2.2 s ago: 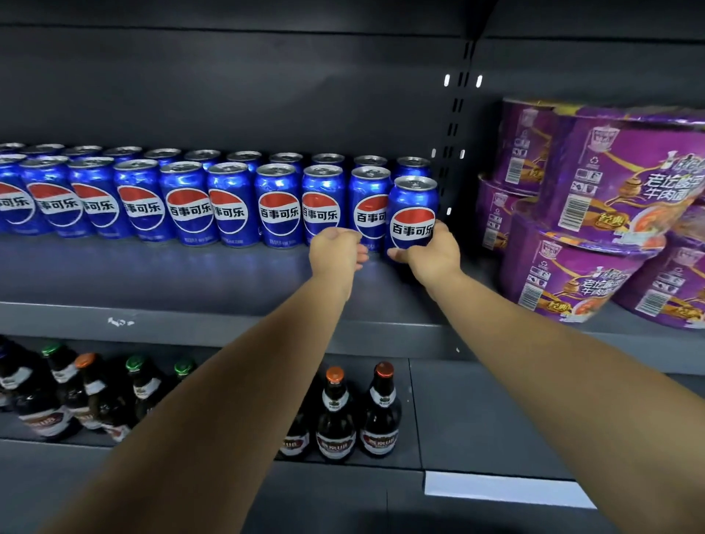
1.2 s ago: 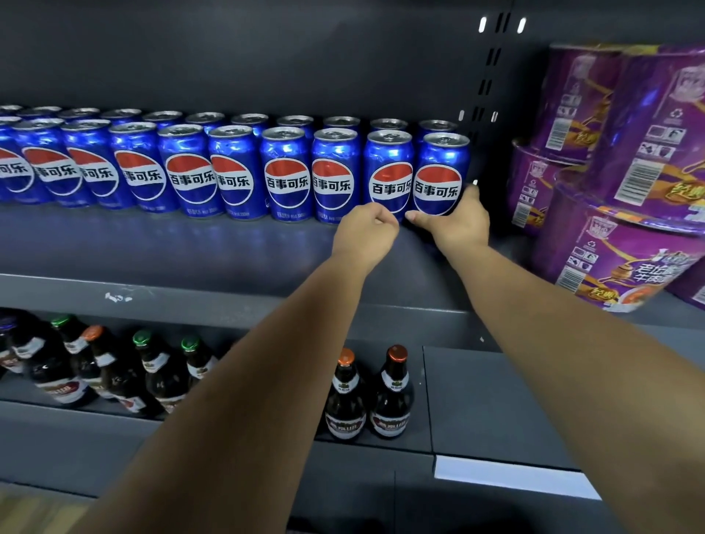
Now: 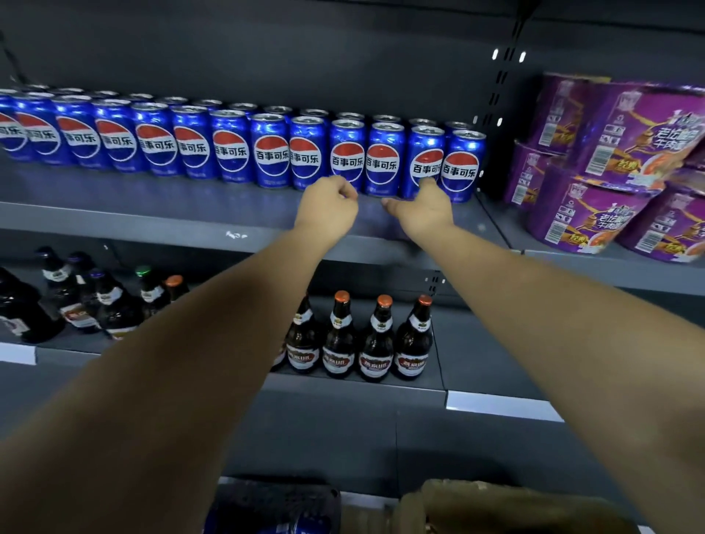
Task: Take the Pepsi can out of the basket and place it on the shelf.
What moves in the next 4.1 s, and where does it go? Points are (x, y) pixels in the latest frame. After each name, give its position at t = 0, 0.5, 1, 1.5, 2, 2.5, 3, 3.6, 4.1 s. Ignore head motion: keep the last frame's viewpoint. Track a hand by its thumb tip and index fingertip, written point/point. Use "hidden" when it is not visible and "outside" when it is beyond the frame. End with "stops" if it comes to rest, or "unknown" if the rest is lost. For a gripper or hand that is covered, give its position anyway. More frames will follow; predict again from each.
blue Pepsi can: hidden (308, 531) (308, 531) (308, 531) (308, 531) (308, 531) (308, 531) (308, 529) outside
left hand: (342, 200)/(356, 199) (246, 254)/(264, 249) (199, 357)/(215, 353) (204, 437)/(217, 438) (216, 517)/(219, 531) outside outside outside outside
right hand: (383, 194)/(413, 185) (315, 239)/(342, 229) (274, 344)/(299, 335) (279, 429)/(295, 422) (302, 500)/(309, 500) outside outside outside/(315, 513) outside

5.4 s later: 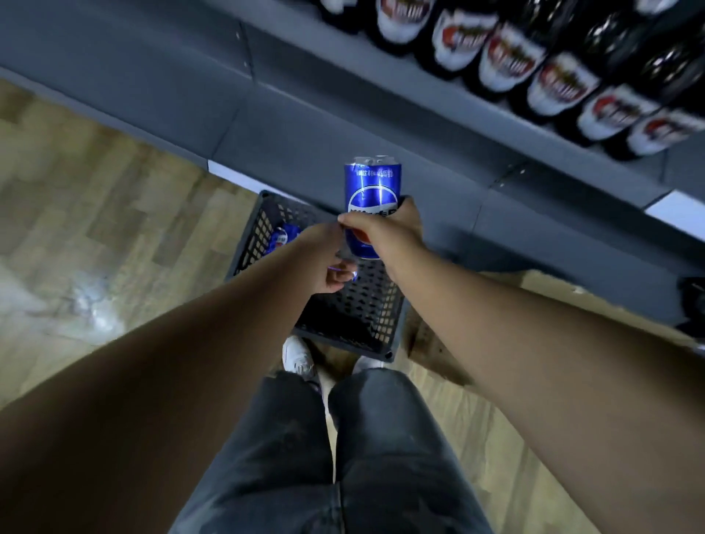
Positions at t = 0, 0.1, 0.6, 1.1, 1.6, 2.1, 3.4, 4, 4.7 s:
blue Pepsi can: (372, 206) (377, 171) outside outside outside outside hidden hidden hidden
left hand: (347, 235)/(354, 251) (350, 202)/(360, 230) outside outside unknown
right hand: (338, 219)/(374, 205) (335, 190)/(376, 170) outside outside unknown

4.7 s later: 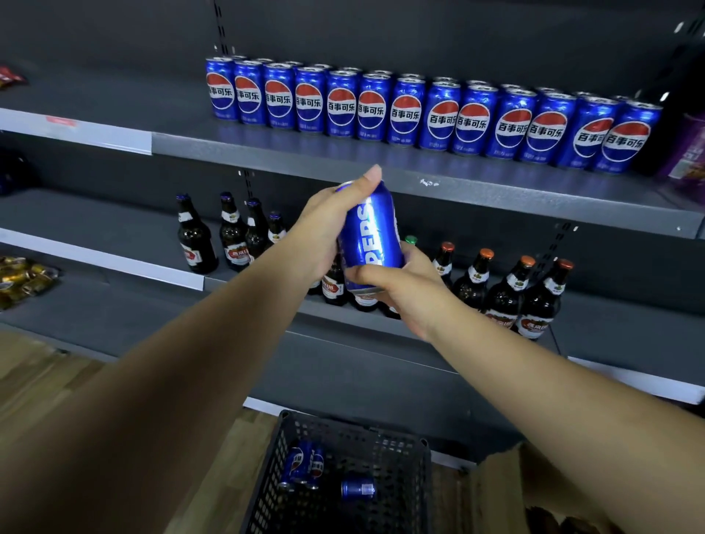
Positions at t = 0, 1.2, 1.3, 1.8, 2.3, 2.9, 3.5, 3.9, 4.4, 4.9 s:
blue Pepsi can: (369, 237) (384, 177) (391, 171) (383, 149) (269, 99) (208, 89) (211, 92) (212, 92) (205, 91) (205, 91)
left hand: (385, 172)/(380, 196) (401, 134)/(390, 148) (402, 129)/(397, 142) (353, 74)/(382, 102) (218, 105)/(224, 112) (184, 98)/(185, 99) (196, 108)/(197, 109) (195, 108)/(195, 109) (195, 107)/(193, 107) (216, 133)/(219, 139)
right hand: (340, 277)/(356, 250) (352, 210)/(375, 192) (361, 206)/(374, 188) (355, 184)/(367, 166) (245, 125)/(266, 108) (188, 109)/(218, 103) (196, 117)/(225, 107) (196, 117)/(227, 109) (201, 117)/(224, 116) (232, 152)/(245, 138)

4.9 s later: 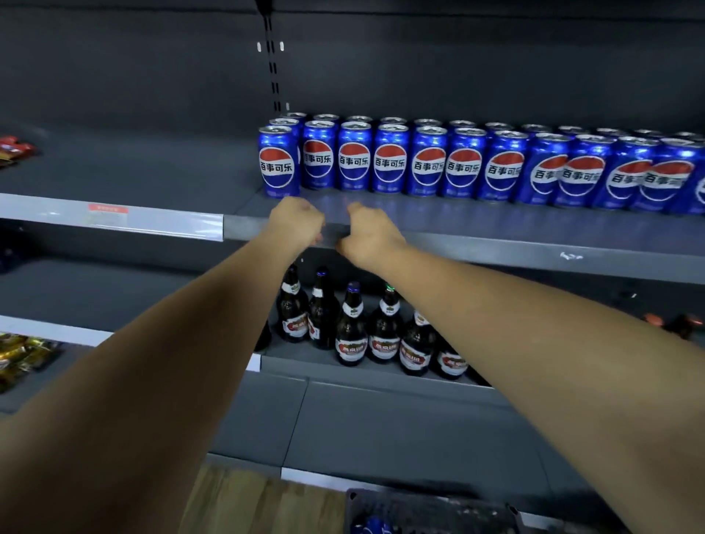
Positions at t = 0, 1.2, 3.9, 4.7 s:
blue Pepsi can: outside outside outside (405, 532)
left hand: (316, 217)/(323, 225) (415, 429)/(421, 416) outside outside
right hand: (341, 240)/(347, 219) (477, 439)/(462, 400) outside outside

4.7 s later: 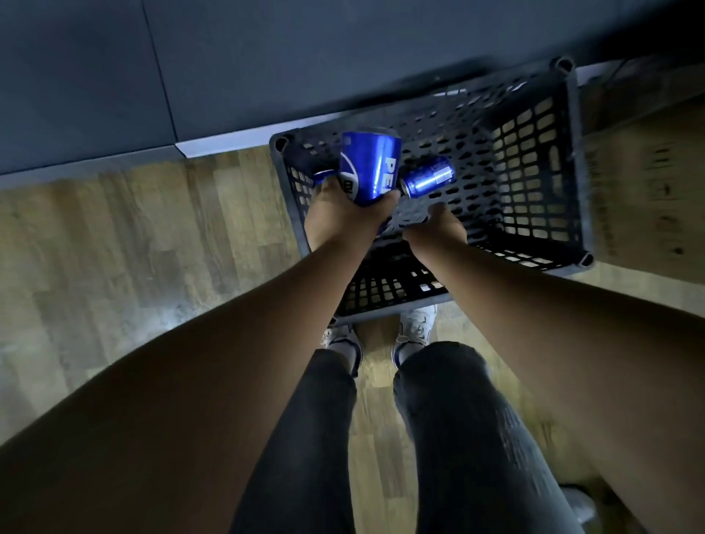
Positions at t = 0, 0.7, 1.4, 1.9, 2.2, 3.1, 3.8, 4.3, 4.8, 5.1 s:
right hand: (414, 224)/(428, 205) (408, 294)/(415, 290) unknown

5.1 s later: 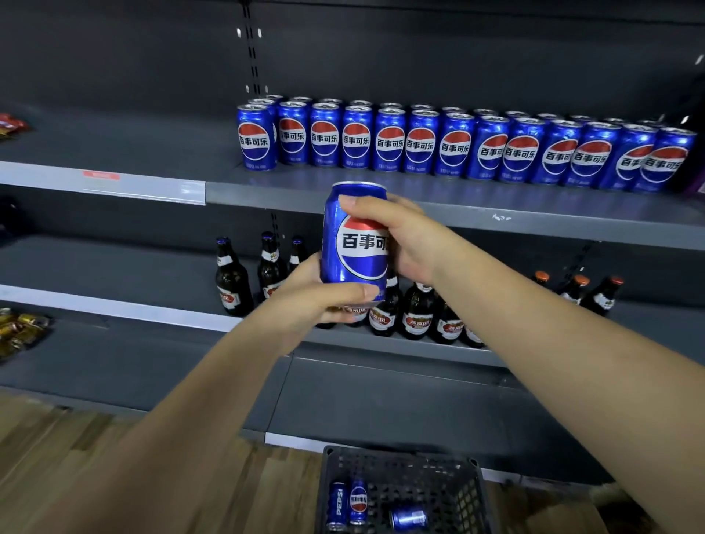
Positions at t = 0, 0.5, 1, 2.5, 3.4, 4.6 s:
blue Pepsi can: (357, 242) (357, 230) (319, 179) (288, 139) (282, 137) hidden
left hand: (378, 299)/(371, 259) (385, 278)/(374, 243) (327, 244)/(305, 193) (268, 162)/(255, 145) (265, 180)/(262, 165) (351, 422)/(354, 406)
right hand: (332, 205)/(336, 200) (337, 271)/(340, 244) (300, 204)/(317, 177) (279, 160)/(305, 147) (315, 184)/(333, 171) (389, 449)/(383, 418)

